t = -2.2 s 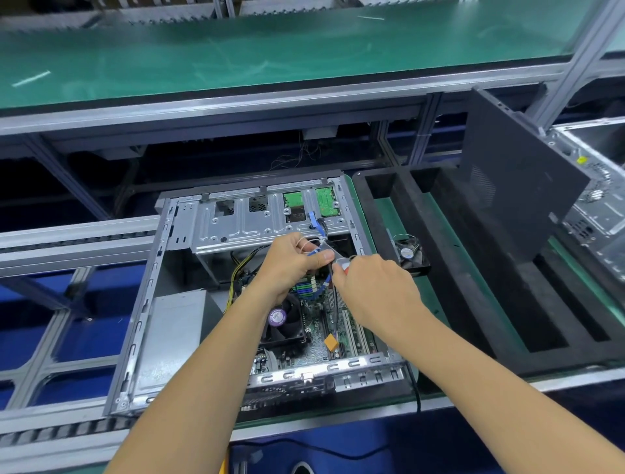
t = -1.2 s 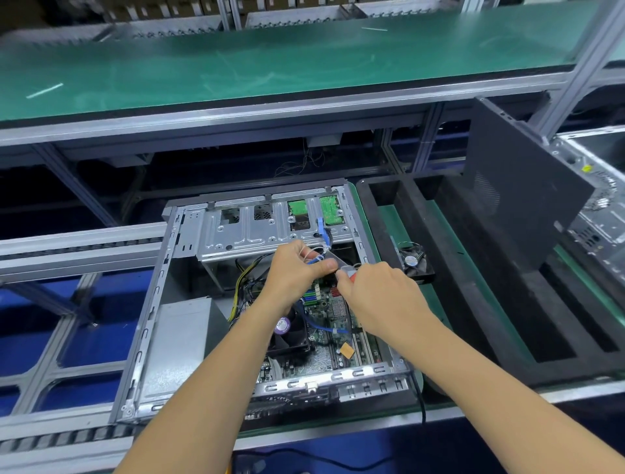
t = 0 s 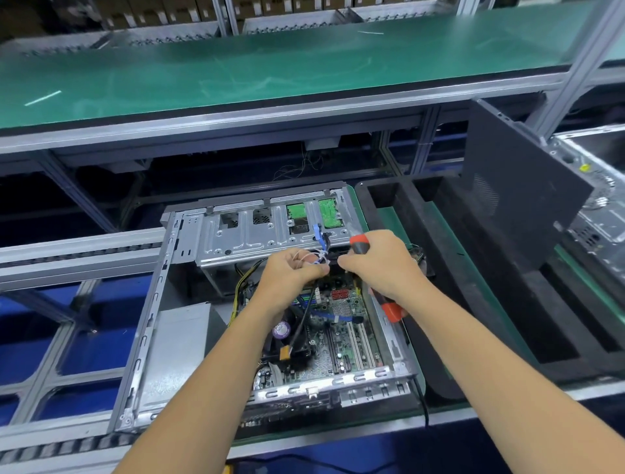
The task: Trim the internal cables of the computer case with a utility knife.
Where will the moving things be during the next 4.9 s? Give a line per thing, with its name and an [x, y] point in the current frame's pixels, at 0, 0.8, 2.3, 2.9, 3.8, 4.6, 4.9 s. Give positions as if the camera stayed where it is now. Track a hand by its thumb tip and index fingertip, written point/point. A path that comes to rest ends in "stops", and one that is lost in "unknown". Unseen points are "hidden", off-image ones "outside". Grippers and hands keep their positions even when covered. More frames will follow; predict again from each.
red and black utility knife: [372, 271] [340, 249] [358, 277] [355, 275] [345, 273] stops
left hand: [328, 269]/[314, 264] [318, 262]/[315, 265] [319, 259]/[316, 262] [322, 257]/[313, 261] [332, 259]/[322, 271] stops
right hand: [341, 257]/[362, 260] [324, 252]/[338, 254] [339, 276]/[367, 282] [337, 273]/[363, 284] [333, 274]/[351, 281] [336, 273]/[357, 275] [336, 273]/[356, 274]

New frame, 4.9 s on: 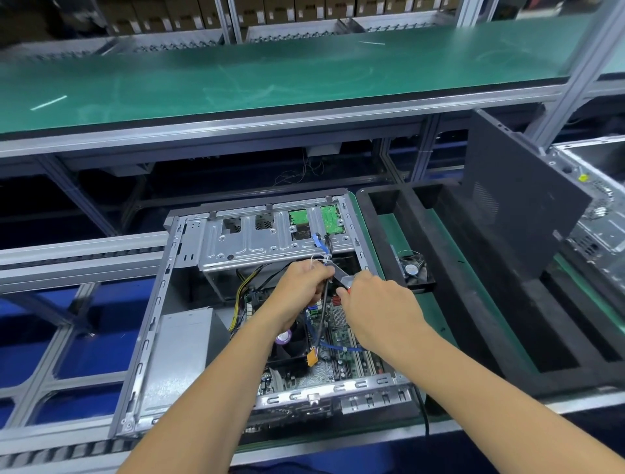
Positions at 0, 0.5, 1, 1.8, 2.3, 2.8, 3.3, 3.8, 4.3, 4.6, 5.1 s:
left hand: [329, 266]/[317, 279] [330, 267]/[314, 281] [332, 266]/[316, 279] [336, 264]/[321, 281] [337, 272]/[327, 285] [331, 273]/[319, 291] [332, 275]/[314, 291] [334, 275]/[323, 291] [336, 273]/[316, 287] [336, 270]/[319, 288] [337, 271]/[329, 281]

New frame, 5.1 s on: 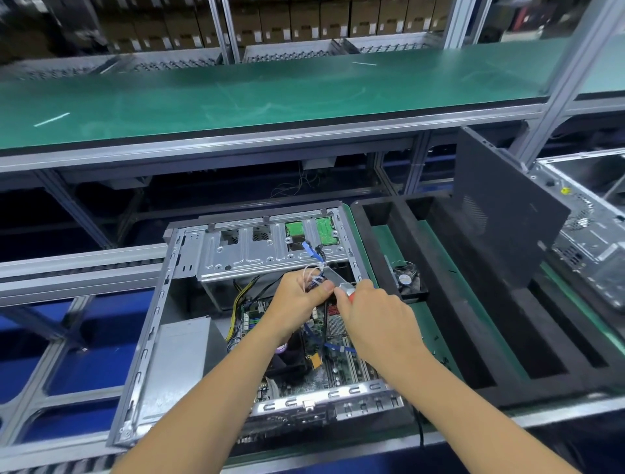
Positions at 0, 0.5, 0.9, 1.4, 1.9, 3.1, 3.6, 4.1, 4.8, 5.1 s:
red and black utility knife: [347, 288] [344, 291] [343, 291] [344, 291] [344, 290] [356, 299] [372, 281] [350, 268] [382, 259] [381, 244]
blue and black cable bundle: [318, 273] [316, 274] [316, 275] [316, 275] [317, 274] [317, 269] [309, 268] [319, 265] [349, 253] [347, 242]
left hand: [331, 281]/[324, 291] [329, 282]/[324, 294] [329, 284]/[314, 296] [329, 283]/[313, 294] [330, 284]/[313, 298] [315, 265]/[314, 278] [311, 260]/[316, 269] [316, 269]/[325, 269] [264, 250]/[274, 255] [295, 249]/[294, 265]
right hand: [336, 282]/[359, 294] [333, 286]/[358, 297] [332, 287]/[357, 297] [333, 287]/[357, 297] [334, 286]/[356, 293] [336, 286]/[363, 304] [337, 263]/[344, 266] [324, 256]/[333, 263] [358, 238]/[359, 237] [352, 221]/[352, 223]

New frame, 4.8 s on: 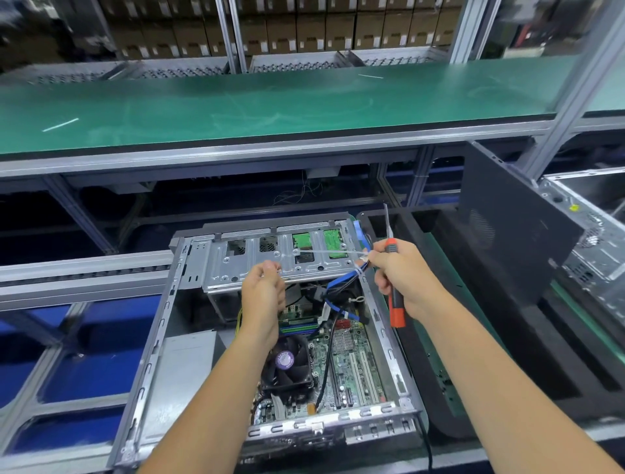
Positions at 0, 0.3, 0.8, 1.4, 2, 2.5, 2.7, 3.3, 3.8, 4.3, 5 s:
red and black utility knife: [394, 276] [393, 261] [395, 226] [383, 239] [382, 234] [369, 226] [374, 234] [374, 232] [391, 247] [383, 248] [378, 264]
blue and black cable bundle: [359, 269] [358, 258] [343, 223] [343, 228] [341, 231] [345, 233] [346, 235] [346, 230] [350, 232] [344, 245] [326, 248]
short white zip tie: hidden hidden [321, 206] [320, 213] [311, 215] [312, 219] [310, 218] [309, 217] [308, 215] hidden hidden
left hand: [272, 264]/[282, 268] [305, 264]/[304, 281] [349, 228]/[357, 233] [348, 236]/[356, 240] [344, 240]/[346, 247] [345, 239]/[346, 254] [345, 240]/[350, 254] [346, 239]/[350, 244] [353, 234]/[359, 229] [338, 233]/[352, 248] [330, 249]/[337, 258]
right hand: [369, 253]/[370, 252] [364, 237]/[364, 239] [361, 202]/[358, 200] [346, 216]/[358, 235] [349, 223]/[351, 228] [350, 228]/[366, 238] [356, 220]/[363, 239] [353, 224]/[365, 238] [362, 210]/[362, 218] [357, 223]/[352, 223] [347, 239]/[353, 249]

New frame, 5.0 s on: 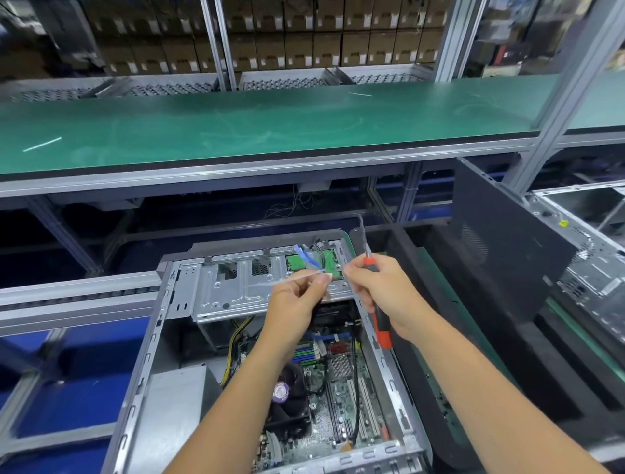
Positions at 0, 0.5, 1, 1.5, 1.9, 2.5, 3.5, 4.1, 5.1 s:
red and black utility knife: [376, 290] [347, 288] [341, 296] [364, 293] [356, 287] [312, 312] outside outside [361, 292]
blue and black cable bundle: [321, 275] [303, 281] [308, 281] [311, 275] [311, 261] [291, 284] [167, 377] [167, 377] [315, 254]
short white zip tie: hidden hidden hidden hidden [277, 242] [127, 304] hidden hidden hidden
left hand: [326, 275]/[334, 284] [296, 263]/[319, 277] [316, 275]/[314, 296] [308, 262]/[326, 276] [304, 244]/[328, 250] [119, 325]/[125, 345] outside outside [317, 281]/[319, 290]
right hand: [344, 265]/[350, 276] [331, 284]/[355, 298] [325, 293]/[349, 303] [316, 266]/[329, 270] [313, 256]/[320, 259] [287, 267]/[293, 272] [16, 449]/[20, 442] [12, 455]/[17, 443] [317, 233]/[320, 231]

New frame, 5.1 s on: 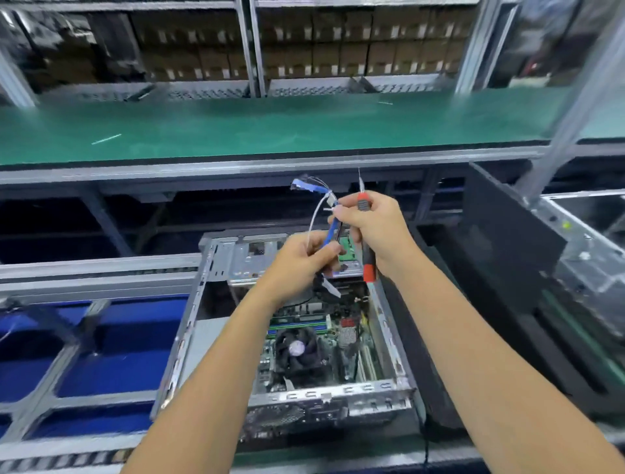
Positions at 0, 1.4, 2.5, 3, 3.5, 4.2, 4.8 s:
red and black utility knife: [366, 235] [457, 258] [479, 323] [474, 327] stops
blue and black cable bundle: [334, 225] [422, 217] [458, 274] [447, 266] [400, 196] [289, 246] [298, 263]
left hand: [335, 246]/[336, 255] [430, 223]/[434, 231] [466, 279]/[472, 285] [461, 267]/[471, 276] [405, 198]/[409, 211] [293, 245]/[298, 240] [305, 255]/[312, 261]
right hand: [337, 208]/[339, 208] [449, 240]/[439, 242] [465, 305]/[465, 303] [460, 278]/[458, 287] [402, 200]/[391, 204] [314, 229]/[304, 244] [310, 292]/[316, 299]

